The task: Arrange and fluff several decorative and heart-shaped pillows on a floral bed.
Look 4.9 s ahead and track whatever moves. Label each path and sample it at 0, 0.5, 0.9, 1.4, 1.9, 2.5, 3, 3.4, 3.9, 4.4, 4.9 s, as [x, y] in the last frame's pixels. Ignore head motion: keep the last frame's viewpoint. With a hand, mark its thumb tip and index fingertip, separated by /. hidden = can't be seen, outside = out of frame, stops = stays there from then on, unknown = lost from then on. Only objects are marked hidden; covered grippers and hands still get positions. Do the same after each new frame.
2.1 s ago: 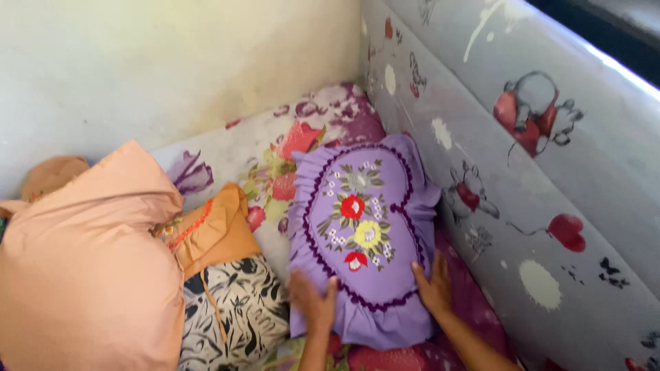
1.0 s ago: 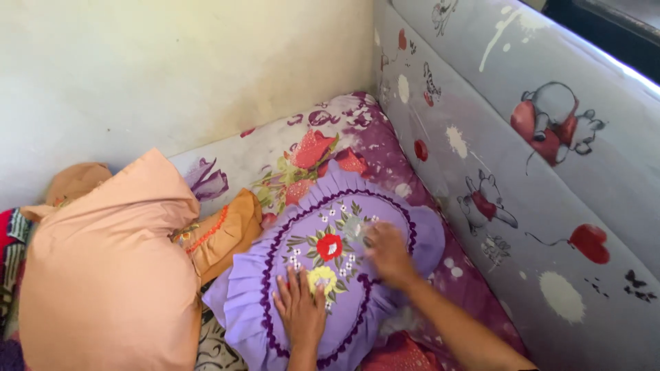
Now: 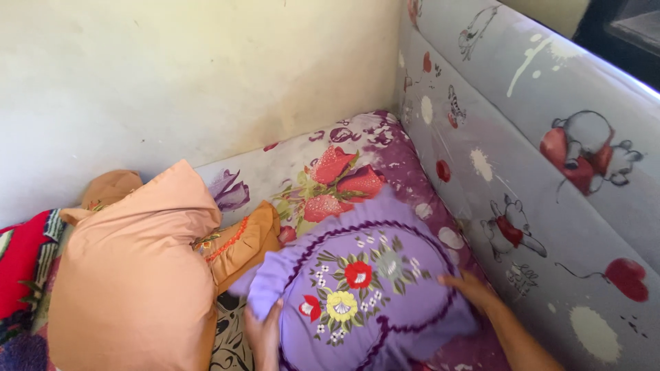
purple ruffled pillow with embroidered heart: [359, 289] [399, 286] [403, 285] [410, 280] [398, 274] [404, 282] [405, 308] [405, 298] [401, 293] stops
left hand: [281, 298]/[259, 295] [344, 231]/[317, 204] [371, 330]/[337, 325] [365, 303]/[340, 282] [401, 289]/[376, 263] [365, 301]/[333, 297] [327, 261]/[324, 257] [337, 238]/[325, 226] [331, 234]/[327, 240] [325, 236]/[331, 236] [319, 243]/[317, 243]
right hand: [440, 279]/[448, 272] outside [466, 264]/[480, 243] [475, 308]/[494, 289] [418, 268]/[424, 238] [447, 273]/[467, 267] [432, 293]/[447, 260] [386, 253]/[394, 229] [385, 249]/[393, 224] [387, 250]/[393, 225] [397, 241]/[400, 225]

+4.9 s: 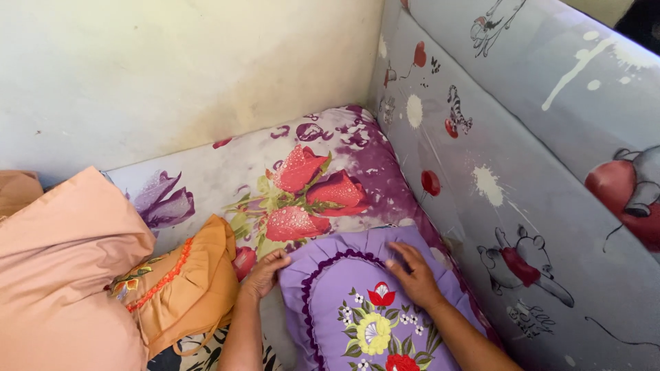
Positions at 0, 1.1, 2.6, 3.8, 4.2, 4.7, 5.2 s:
purple ruffled pillow with embroidered heart: [387, 322] [380, 317] [377, 325] [388, 363] [393, 356] outside outside
left hand: [291, 259]/[288, 258] [284, 250]/[286, 257] [377, 283]/[356, 257] outside/[380, 358] outside/[385, 342] outside/[385, 352] outside
right hand: [387, 264]/[390, 243] [419, 221]/[422, 221] [371, 253]/[371, 233] outside/[386, 335] [384, 361]/[389, 320] outside/[390, 328] outside

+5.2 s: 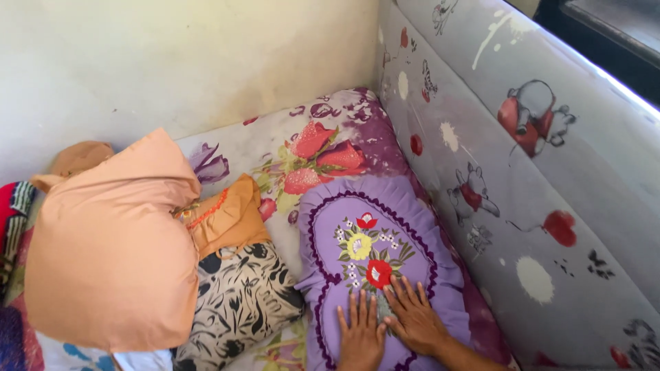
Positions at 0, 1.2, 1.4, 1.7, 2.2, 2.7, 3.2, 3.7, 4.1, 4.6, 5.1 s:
purple ruffled pillow with embroidered heart: [377, 276] [365, 263] [368, 259] [370, 264] [379, 243] [366, 164] [349, 159] [356, 151] [346, 147] stops
left hand: [384, 322]/[371, 294] [349, 280]/[327, 259] [351, 278]/[328, 257] [336, 296]/[309, 274] [324, 263]/[321, 254] [333, 218]/[308, 218] [323, 214]/[323, 210] [322, 198]/[309, 203] [312, 196]/[303, 192] [309, 205]/[311, 204] [309, 213]/[291, 218]
right hand: [386, 318]/[387, 285] [397, 266]/[407, 240] [397, 263]/[409, 237] [415, 280]/[433, 251] [435, 245]/[438, 222] [417, 201]/[439, 186] [391, 178]/[405, 165] [413, 188]/[425, 189] [396, 184]/[404, 179] [398, 190]/[404, 186] [385, 181]/[401, 162]

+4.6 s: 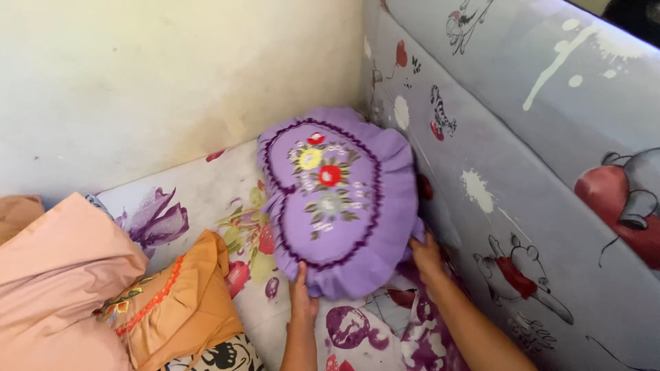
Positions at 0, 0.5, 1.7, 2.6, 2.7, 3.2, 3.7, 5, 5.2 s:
blue-dotted pillow in orange ruffled cover: [52, 307] [52, 307] [52, 307] [52, 307] [52, 307] [150, 329] [149, 340] outside outside
left hand: [300, 263]/[303, 256] [301, 271]/[280, 276] [346, 361]/[321, 335] outside outside outside outside outside outside
right hand: [407, 236]/[413, 227] [391, 231]/[409, 204] [402, 330]/[412, 294] outside/[366, 346] outside/[336, 347] outside outside outside/[332, 353] outside/[331, 355]

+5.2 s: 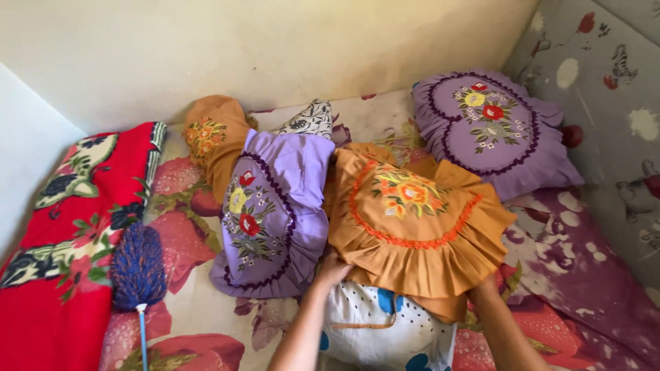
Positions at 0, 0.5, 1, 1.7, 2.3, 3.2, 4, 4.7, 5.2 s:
blue-dotted pillow in orange ruffled cover: [410, 250] [380, 227] [163, 240] [169, 268] stops
black-and-white pillow in purple embroidered cover: [276, 206] [276, 206] [276, 206] [261, 179] [292, 208] [330, 224] [352, 217] [353, 214] [359, 220]
left hand: [360, 260]/[347, 242] [313, 242]/[305, 224] [118, 264]/[94, 260] [326, 202]/[291, 174] [153, 269]/[140, 269] [298, 221]/[279, 211] [309, 243]/[306, 238] [350, 265]/[345, 260] [382, 213]/[383, 200]
right hand: [471, 248]/[464, 239] [447, 209]/[441, 195] [341, 226]/[344, 219] [340, 253]/[339, 240] [378, 205]/[365, 213] [405, 269]/[394, 265] [386, 335]/[388, 336] [345, 290]/[345, 256] [398, 260]/[407, 235]

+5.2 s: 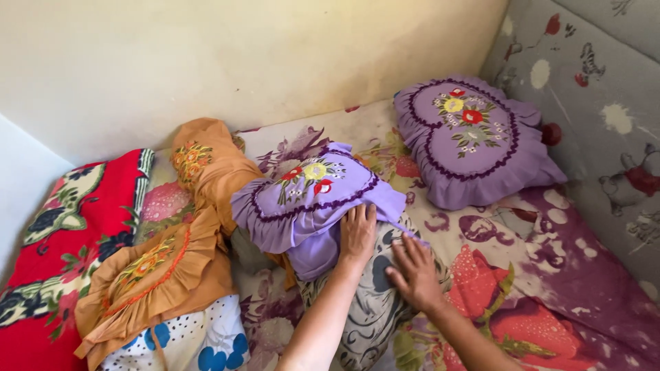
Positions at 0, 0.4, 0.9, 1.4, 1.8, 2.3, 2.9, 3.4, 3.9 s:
black-and-white pillow in purple embroidered cover: [335, 232] [343, 233] [339, 234] [335, 234] [345, 241] [344, 246] [347, 247] [340, 244] [337, 245]
left hand: [371, 221]/[372, 208] [397, 248]/[403, 240] [390, 238]/[396, 218] [407, 238]/[410, 236] [377, 288]/[383, 272] [298, 276]/[290, 278] [288, 298]/[293, 305] [304, 250]/[287, 232] [334, 242]/[310, 224]
right hand: [390, 268]/[398, 242] [379, 286]/[385, 257] [424, 257]/[436, 239] [390, 290]/[401, 259] [414, 276]/[409, 266] [403, 245]/[402, 241] [413, 247]/[411, 258] [403, 225]/[409, 212] [348, 232]/[354, 207]

